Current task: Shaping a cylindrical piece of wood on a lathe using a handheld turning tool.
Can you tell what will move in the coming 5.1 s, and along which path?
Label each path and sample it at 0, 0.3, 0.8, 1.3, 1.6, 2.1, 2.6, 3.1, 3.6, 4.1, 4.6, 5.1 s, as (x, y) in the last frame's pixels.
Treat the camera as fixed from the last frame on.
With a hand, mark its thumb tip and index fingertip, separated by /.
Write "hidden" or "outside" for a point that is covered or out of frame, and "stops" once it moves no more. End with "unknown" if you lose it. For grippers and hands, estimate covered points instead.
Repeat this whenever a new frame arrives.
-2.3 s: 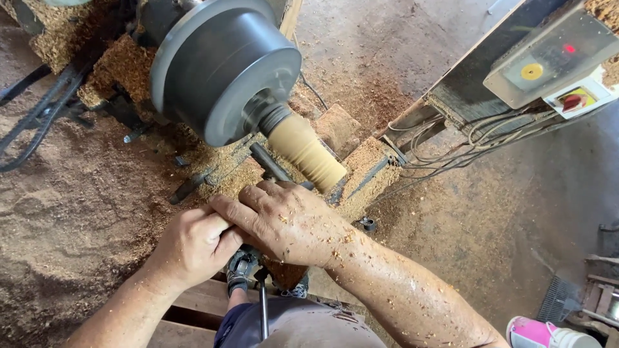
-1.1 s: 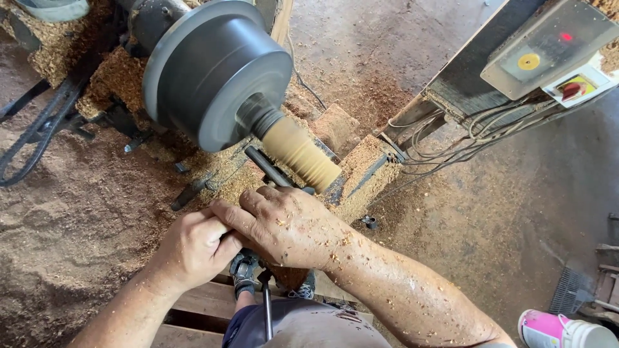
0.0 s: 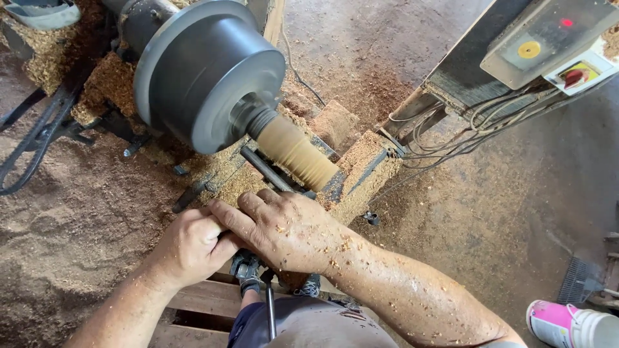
narrow turning tool with light wooden handle: (226, 232) (227, 233) (225, 233) (224, 229) (223, 229) (222, 226) (216, 219) (211, 217) (208, 214) (205, 213) stops
left hand: (238, 234)/(224, 237) (239, 234)/(226, 238) (237, 231)/(225, 233) (235, 233)/(225, 236) (238, 231)/(220, 241) (238, 231)/(227, 232) (234, 225)/(221, 230) (231, 221)/(219, 227) (229, 217)/(215, 224) (224, 216)/(212, 225) (223, 216)/(218, 221) (222, 215)/(213, 219)
right hand: (246, 238)/(211, 202) (246, 236)/(213, 204) (245, 236)/(212, 204) (238, 228)/(212, 198) (243, 228)/(212, 197) (241, 226)/(206, 198) (229, 218)/(200, 195) (221, 218)/(191, 190) (217, 215)/(186, 187) (216, 213)/(179, 187) (209, 215)/(175, 188) (215, 214)/(177, 190)

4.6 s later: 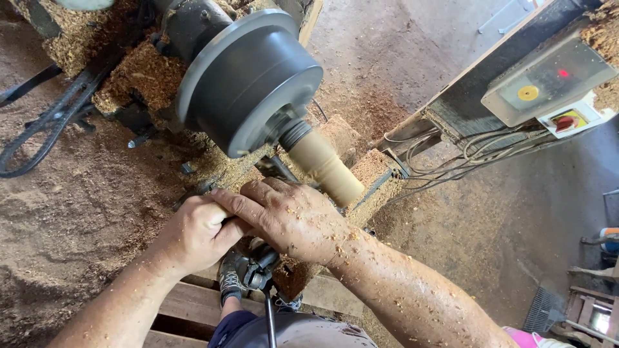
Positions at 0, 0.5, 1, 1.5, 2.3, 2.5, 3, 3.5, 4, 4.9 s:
narrow turning tool with light wooden handle: (230, 217) (229, 219) (237, 219) (233, 215) (232, 218) (237, 221) (243, 225) (248, 229) (249, 229) (236, 219)
left hand: (245, 222)/(238, 227) (244, 221)/(232, 224) (250, 226)/(244, 229) (251, 223)/(229, 229) (251, 222)/(231, 228) (255, 228)/(246, 229) (261, 233)/(245, 239) (261, 240)/(251, 242) (266, 236)/(248, 241) (258, 226)/(255, 225)
right hand: (241, 222)/(212, 191) (247, 221)/(214, 194) (252, 224)/(231, 190) (251, 221)/(222, 188) (247, 225)/(220, 190) (254, 228)/(229, 192) (260, 231)/(238, 197) (267, 235)/(244, 201) (266, 234)/(243, 200) (251, 230)/(226, 189)

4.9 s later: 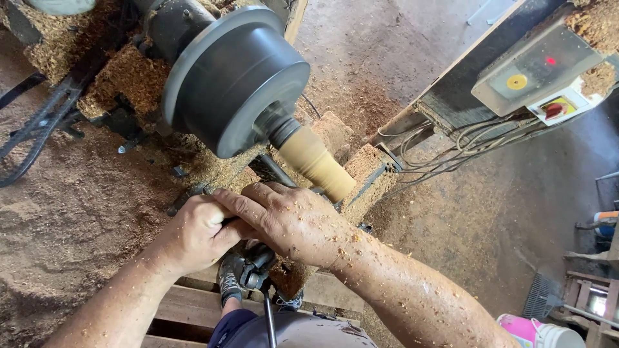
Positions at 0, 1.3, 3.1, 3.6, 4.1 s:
narrow turning tool with light wooden handle: (229, 219) (170, 329) (240, 175) hidden hidden
left hand: (252, 225)/(249, 224) outside/(163, 325) (229, 181)/(241, 168) (281, 182)/(283, 177) (261, 195)/(262, 174)
right hand: (244, 229)/(217, 189) outside/(195, 341) (259, 326)/(267, 308) unknown

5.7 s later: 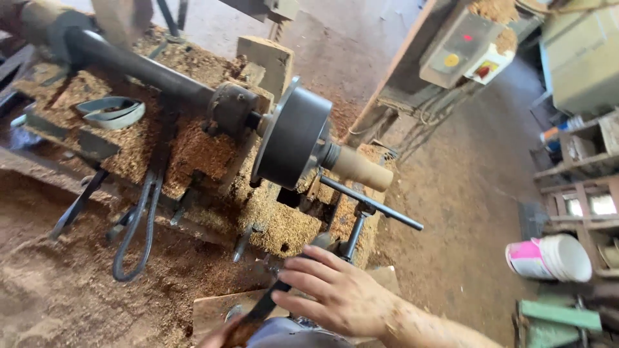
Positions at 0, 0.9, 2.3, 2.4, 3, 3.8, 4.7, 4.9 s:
wide flat dark steel chisel: (280, 287) (323, 255) (323, 249) stops
right hand: (293, 306)/(276, 293) (335, 261)/(319, 237) (339, 251)/(320, 232) (341, 251)/(322, 231) (341, 251)/(324, 231) (338, 252)/(318, 234) (340, 249)/(320, 231) (340, 247)/(322, 230)

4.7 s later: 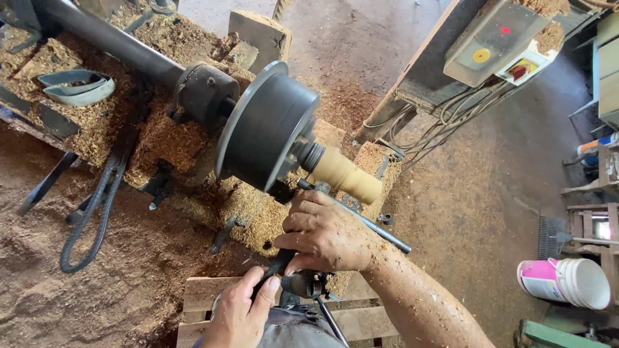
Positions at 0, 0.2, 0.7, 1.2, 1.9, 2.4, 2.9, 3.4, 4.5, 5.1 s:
left hand: (274, 280)/(268, 276) (275, 278)/(273, 284) (276, 277)/(273, 285) (274, 274)/(264, 269) (275, 275)/(266, 275) (275, 279)/(274, 282) (276, 278)/(273, 280) (274, 277)/(259, 265) (271, 273)/(260, 264) (272, 279)/(268, 282)

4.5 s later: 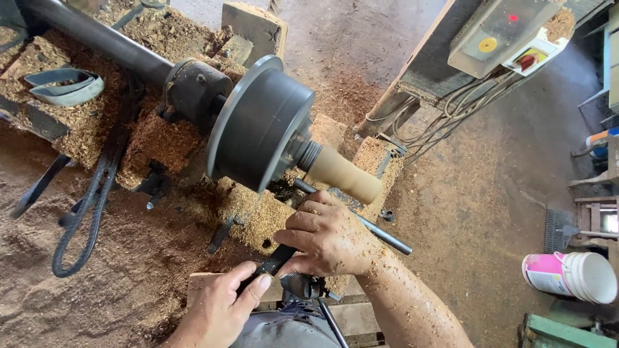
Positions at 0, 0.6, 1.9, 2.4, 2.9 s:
wide flat dark steel chisel: (279, 258) (274, 264) (252, 226) (261, 201) (255, 215)
left hand: (266, 276)/(257, 266) (268, 282)/(264, 285) (232, 255)/(238, 254) (246, 211)/(261, 223) (214, 304)/(212, 287)
right hand: (277, 277)/(273, 240) (272, 279)/(261, 246) outside/(299, 339) outside outside/(349, 333)

